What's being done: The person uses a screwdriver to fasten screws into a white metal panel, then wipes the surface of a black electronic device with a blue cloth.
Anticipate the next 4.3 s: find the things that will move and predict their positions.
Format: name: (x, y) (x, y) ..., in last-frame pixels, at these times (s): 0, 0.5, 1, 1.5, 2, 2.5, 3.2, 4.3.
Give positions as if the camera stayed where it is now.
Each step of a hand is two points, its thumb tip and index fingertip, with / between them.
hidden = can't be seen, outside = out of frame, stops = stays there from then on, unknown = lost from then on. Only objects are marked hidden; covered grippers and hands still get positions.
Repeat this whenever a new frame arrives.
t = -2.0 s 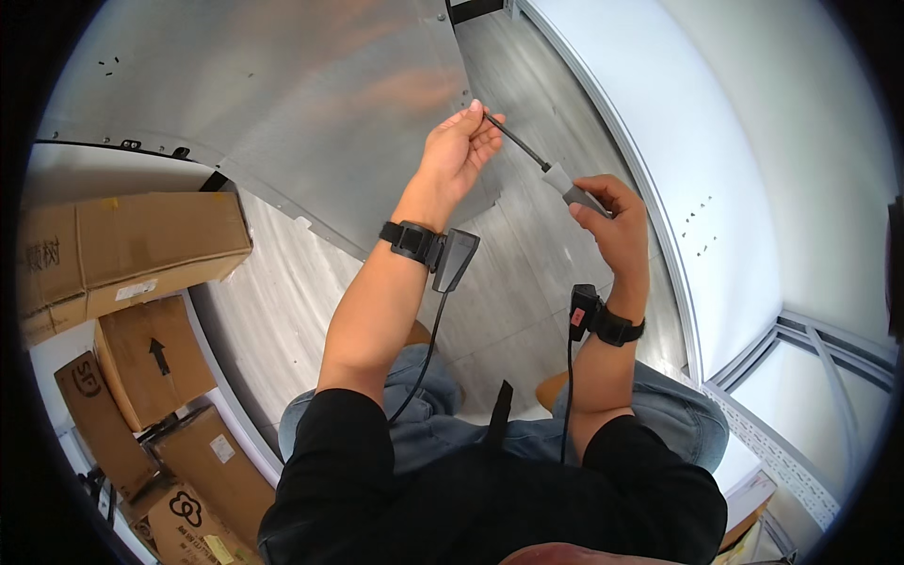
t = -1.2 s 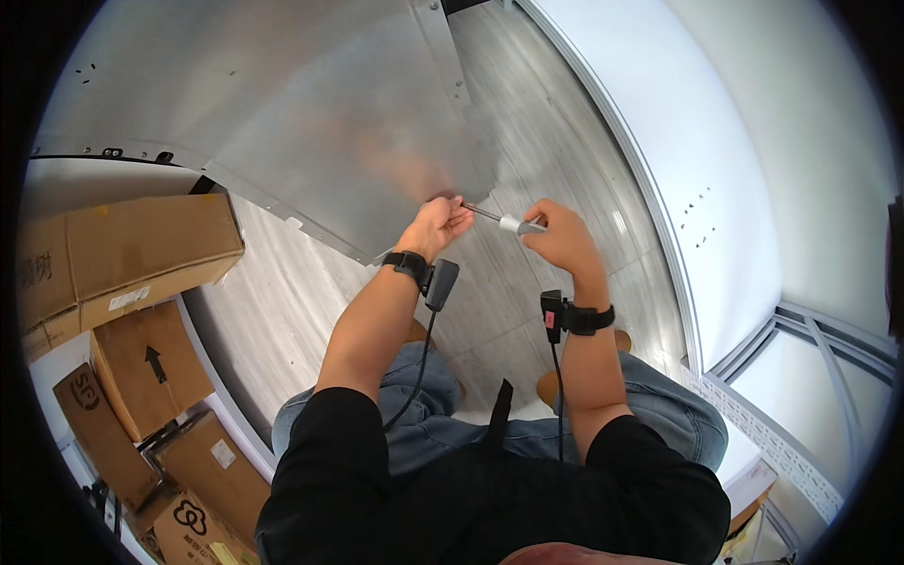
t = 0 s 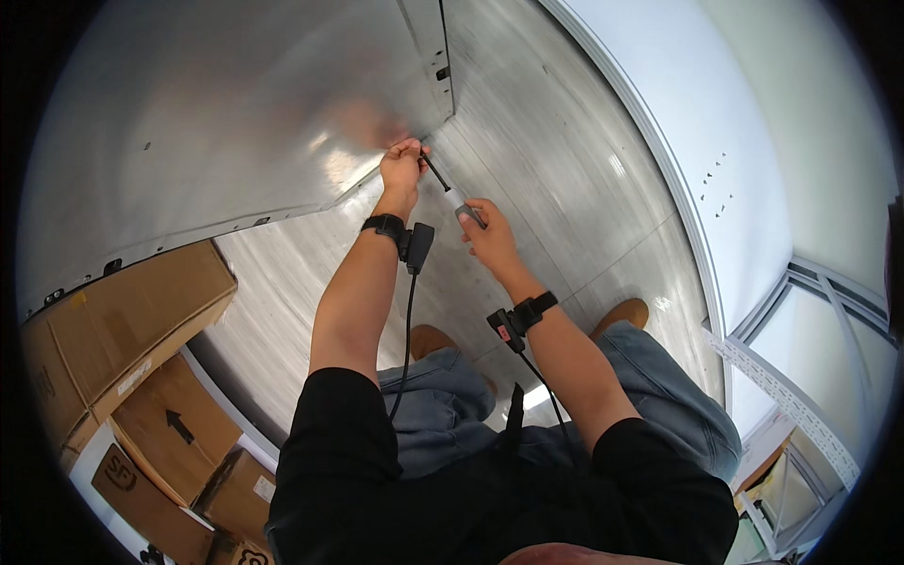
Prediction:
screwdriver with grey and white handle: (453, 198) (465, 199) (463, 200) (464, 198) (467, 199) stops
left hand: (417, 141)/(417, 141) (435, 140)/(423, 143) (431, 150)/(425, 152) (438, 149)/(433, 144) stops
right hand: (461, 214)/(465, 205) (468, 220)/(473, 206) (469, 221)/(473, 207) (469, 219)/(473, 207) (472, 218)/(475, 207) (472, 219)/(476, 207) (484, 220)/(489, 215) (491, 216)/(490, 222)

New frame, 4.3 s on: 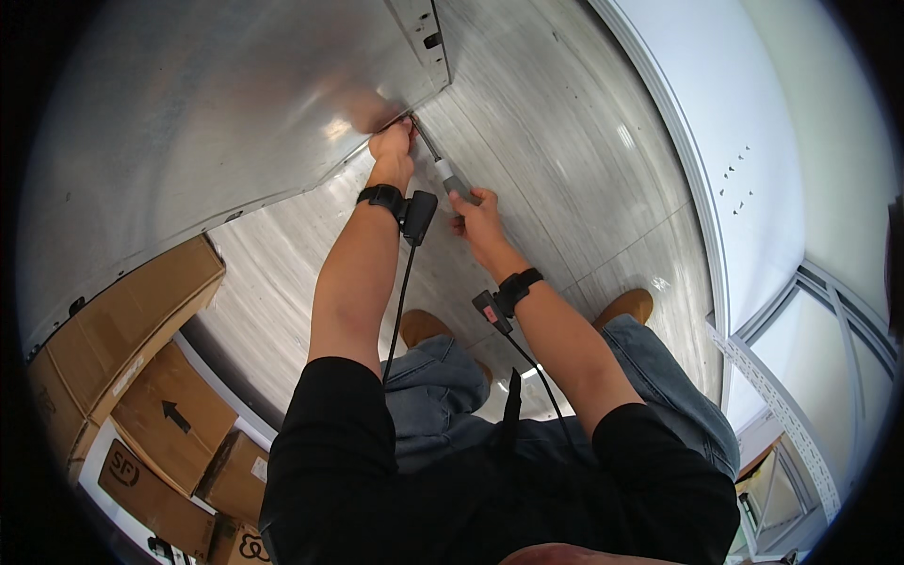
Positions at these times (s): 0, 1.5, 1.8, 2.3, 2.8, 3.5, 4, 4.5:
right hand: (461, 188)/(464, 193) (446, 185)/(453, 193) (447, 189)/(458, 193) (449, 184)/(454, 196) (457, 181)/(452, 198) (469, 178)/(460, 196) (464, 177)/(451, 196) (452, 180)/(443, 196)

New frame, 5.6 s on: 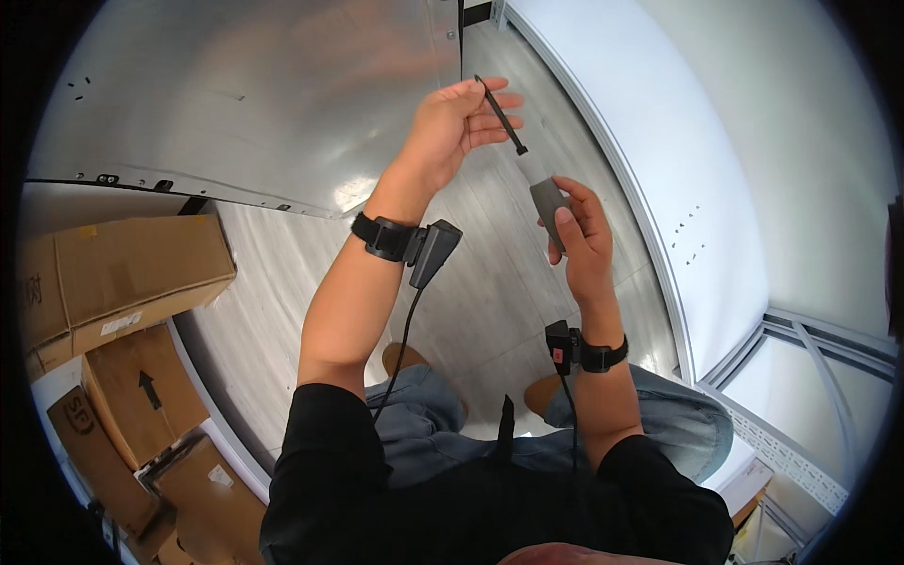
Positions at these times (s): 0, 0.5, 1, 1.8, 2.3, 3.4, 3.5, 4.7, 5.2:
screwdriver with grey and white handle: (533, 167) (515, 136) (512, 128) (504, 129) (506, 130) (744, 277) (740, 280) (678, 238) (613, 196)
small dark screw: hidden hidden hidden hidden hidden hidden hidden (631, 178) (532, 162)
left hand: (476, 79)/(501, 84) (457, 47)/(484, 46) (453, 46)/(483, 44) (460, 48)/(481, 44) (465, 50)/(480, 42) (694, 234)/(692, 224) (694, 241)/(693, 231) (623, 175)/(628, 179) (526, 160)/(534, 161)
right hand: (563, 206)/(554, 182) (545, 187)/(543, 157) (568, 162)/(533, 151) (559, 170)/(509, 200) (534, 185)/(523, 186) (753, 298)/(749, 286) (743, 303)/(740, 291) (690, 258)/(684, 240) (636, 209)/(625, 195)

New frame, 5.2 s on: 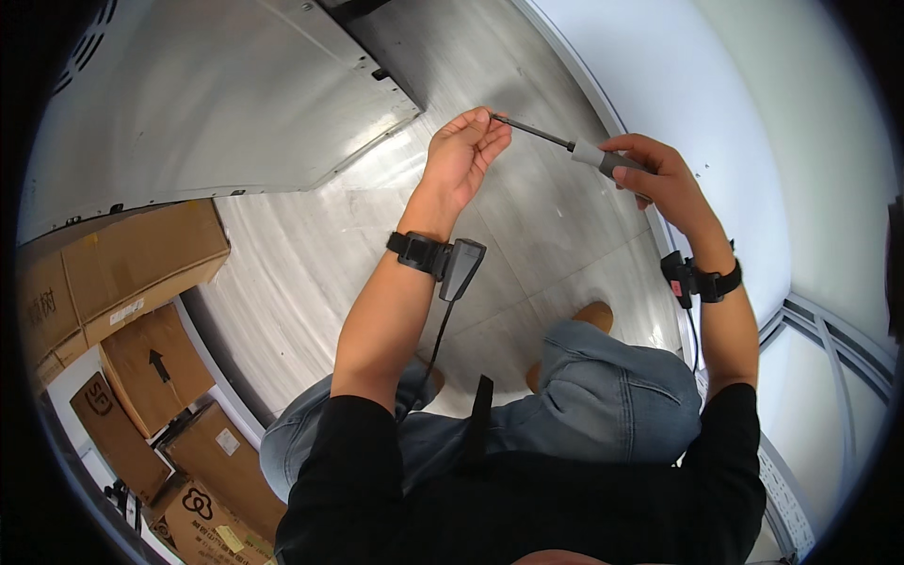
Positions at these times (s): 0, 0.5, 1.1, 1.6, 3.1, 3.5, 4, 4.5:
screwdriver with grey and white handle: (586, 153) (467, 107) (412, 142) stops
small dark screw: (490, 114) (400, 75) (376, 60) (373, 54) stops
left hand: (482, 113)/(492, 113) (393, 75)/(405, 75) (369, 60)/(378, 62) stops
right hand: (615, 170)/(603, 152) (494, 135)/(501, 108) (416, 179)/(432, 158) (413, 174)/(430, 155) (415, 153)/(427, 157) (423, 148)/(421, 162) (425, 142)/(418, 160) (434, 138)/(419, 156)

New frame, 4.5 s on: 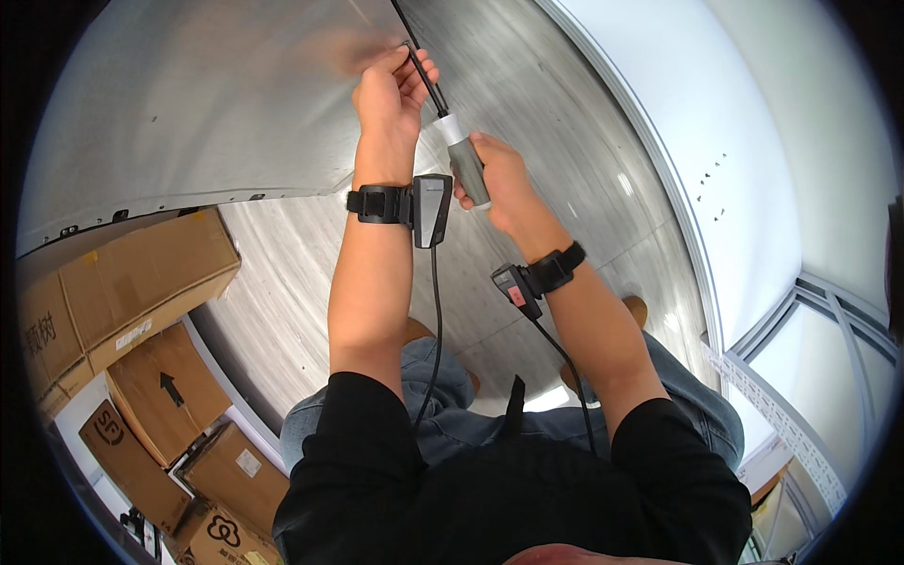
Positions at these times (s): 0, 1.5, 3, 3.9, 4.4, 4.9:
screwdriver with grey and white handle: (449, 130) (698, 205) (596, 163) (273, 303) (251, 294) (251, 285)
small dark screw: hidden hidden (477, 52) (206, 220) (198, 208) (197, 197)
left hand: (400, 50)/(407, 51) (687, 128)/(682, 115) (462, 49)/(478, 47) (197, 227)/(209, 217) (192, 214)/(204, 205) (193, 207)/(205, 198)
right hand: (475, 132)/(459, 151) (689, 224)/(685, 224) (625, 210)/(621, 177) (294, 344)/(298, 303) (265, 330)/(273, 306) (266, 320)/(273, 299)

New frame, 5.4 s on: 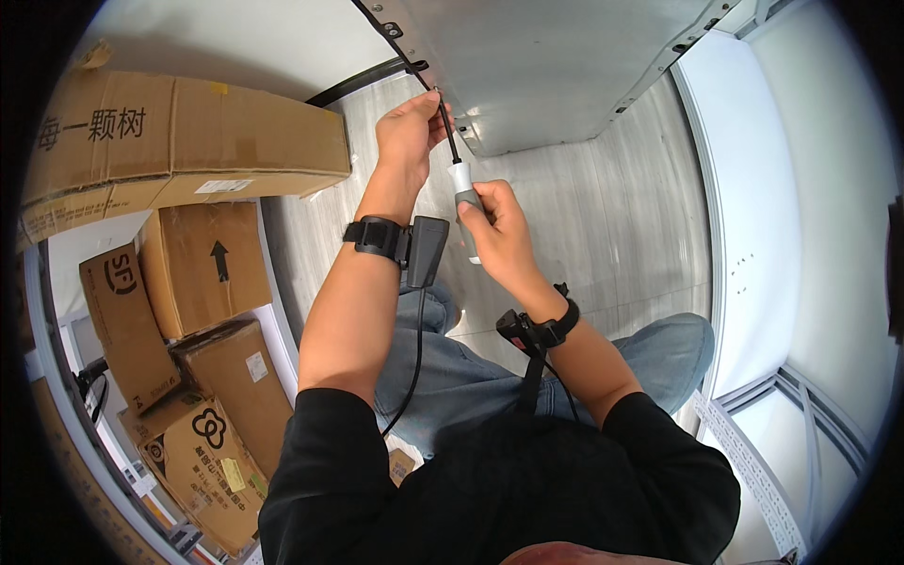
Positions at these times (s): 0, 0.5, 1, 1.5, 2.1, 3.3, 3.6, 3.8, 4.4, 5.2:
screwdriver with grey and white handle: (460, 177) (457, 175) (453, 175) (455, 174) (455, 172) (461, 175) (476, 184) (505, 194) (718, 252) (720, 313)
left hand: (433, 95)/(440, 96) (435, 105)/(439, 97) (436, 108)/(434, 95) (444, 114)/(434, 95) (442, 109)/(433, 96) (429, 96)/(431, 90) (428, 102)/(431, 92) (450, 117)/(455, 107) (727, 202)/(726, 204) (738, 249)/(739, 242)
right hand: (461, 206)/(468, 196) (468, 198)/(460, 194) (459, 205)/(454, 209) (464, 200)/(458, 207) (470, 192)/(456, 210) (493, 195)/(471, 205) (511, 202)/(488, 211) (540, 213)/(515, 220) (719, 270)/(705, 267) (716, 325)/(711, 321)

